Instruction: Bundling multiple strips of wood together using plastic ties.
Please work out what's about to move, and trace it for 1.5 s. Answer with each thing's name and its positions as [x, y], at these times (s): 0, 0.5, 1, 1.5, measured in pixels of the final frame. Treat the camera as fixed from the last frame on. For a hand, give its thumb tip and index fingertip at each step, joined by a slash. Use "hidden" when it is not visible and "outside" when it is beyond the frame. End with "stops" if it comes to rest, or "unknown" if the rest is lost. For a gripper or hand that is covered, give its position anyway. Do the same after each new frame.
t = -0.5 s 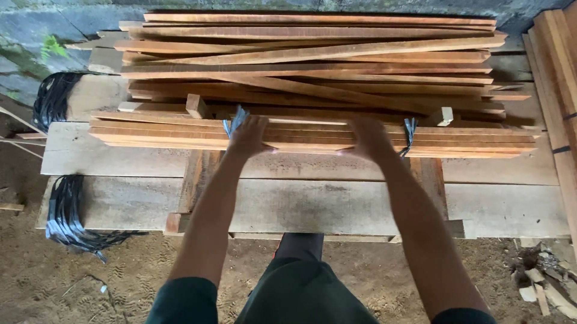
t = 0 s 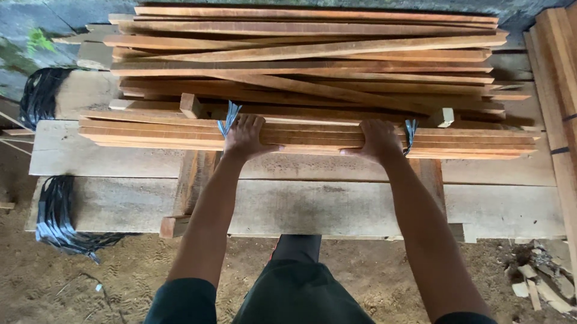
tied bundle of wood strips: [308, 138] [308, 141] [307, 171] [309, 171]
left hand: [278, 150]/[263, 123] [280, 152]/[259, 127] [277, 183]/[255, 158] [277, 164]/[263, 140]
right hand: [344, 155]/[361, 130] [348, 158]/[364, 136] [342, 189]/[364, 168] [350, 175]/[362, 157]

